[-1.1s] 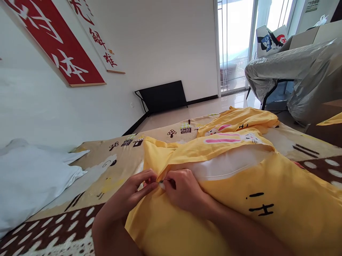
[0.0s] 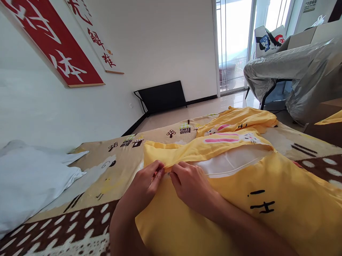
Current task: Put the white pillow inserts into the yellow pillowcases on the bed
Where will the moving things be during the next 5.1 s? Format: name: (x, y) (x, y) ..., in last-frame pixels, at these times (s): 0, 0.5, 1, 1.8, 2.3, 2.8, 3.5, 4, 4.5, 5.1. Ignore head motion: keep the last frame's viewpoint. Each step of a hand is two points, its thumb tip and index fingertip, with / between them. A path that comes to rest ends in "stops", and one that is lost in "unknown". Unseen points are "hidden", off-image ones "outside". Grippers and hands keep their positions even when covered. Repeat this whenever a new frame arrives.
yellow rabbit pillowcase with pillow inside: (224, 196) (224, 196) (225, 195) (221, 196) (219, 197) (216, 197) (209, 197) (216, 183) (227, 178) (225, 181)
left hand: (165, 169)/(163, 177) (167, 162)/(162, 172) (175, 168)/(160, 175) (171, 165)/(156, 176) (170, 165)/(157, 176) (170, 164)/(157, 176) (164, 166)/(153, 178) (165, 160)/(156, 173) (210, 158)/(216, 151) (238, 147)/(240, 152)
right hand: (173, 173)/(175, 180) (171, 171)/(174, 178) (180, 169)/(183, 176) (196, 161)/(197, 169) (201, 160)/(202, 167) (204, 160)/(205, 167) (223, 158)/(224, 166) (250, 145)/(250, 152) (250, 143)/(254, 150) (247, 148)/(245, 153)

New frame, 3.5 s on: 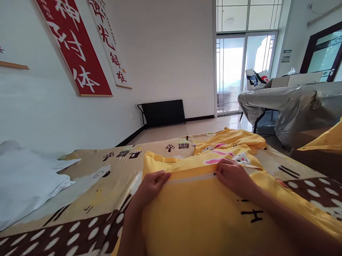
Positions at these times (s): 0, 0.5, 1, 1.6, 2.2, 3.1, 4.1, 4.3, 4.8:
yellow rabbit pillowcase with pillow inside: (208, 205) (213, 195) (220, 190) (218, 198) (217, 186) (217, 182) (211, 185) (212, 186) (211, 189)
left hand: (170, 174)/(159, 185) (170, 170)/(161, 181) (210, 170)/(215, 165) (234, 164)/(235, 168) (232, 159)/(233, 166) (233, 159)/(234, 166) stops
right hand: (221, 171)/(221, 177) (243, 162)/(243, 168) (243, 160)/(246, 166) (241, 165)/(239, 169) (241, 164)/(242, 168) (250, 158)/(252, 161) (254, 165)/(256, 168) (255, 166)/(256, 169) (253, 166)/(253, 172)

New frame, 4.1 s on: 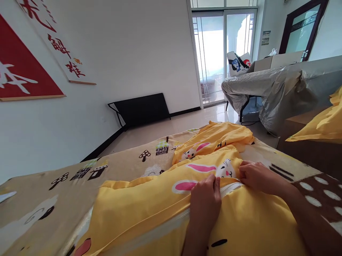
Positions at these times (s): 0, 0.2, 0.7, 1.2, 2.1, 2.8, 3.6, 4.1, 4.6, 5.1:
yellow rabbit pillowcase with pillow inside: (190, 219) (190, 219) (189, 223) (191, 225) (190, 225) (194, 226) outside (176, 226) (184, 222) (184, 222)
left hand: (216, 179)/(218, 191) (216, 179)/(218, 190) (218, 179)/(219, 190) (218, 178)/(219, 190) (218, 176)/(216, 190) (226, 196)/(225, 203) unknown
right hand: (244, 177)/(246, 183) (244, 179)/(246, 184) (242, 180)/(243, 187) (245, 175)/(242, 177) (243, 181)/(241, 182) (247, 176)/(241, 177) (205, 229)/(197, 213) (210, 187)/(204, 175) (226, 172)/(221, 164) (225, 173)/(221, 165)

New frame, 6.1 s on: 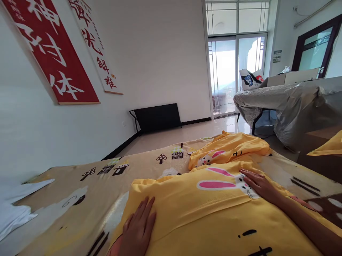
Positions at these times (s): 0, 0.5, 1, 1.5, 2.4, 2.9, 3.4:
left hand: (152, 212)/(153, 199) (152, 213)/(153, 199) (149, 214)/(149, 198) (174, 244)/(180, 214) (174, 248)/(180, 216) unknown
right hand: (244, 179)/(239, 172) (244, 178)/(239, 171) (245, 177)/(240, 170) (233, 202)/(222, 185) stops

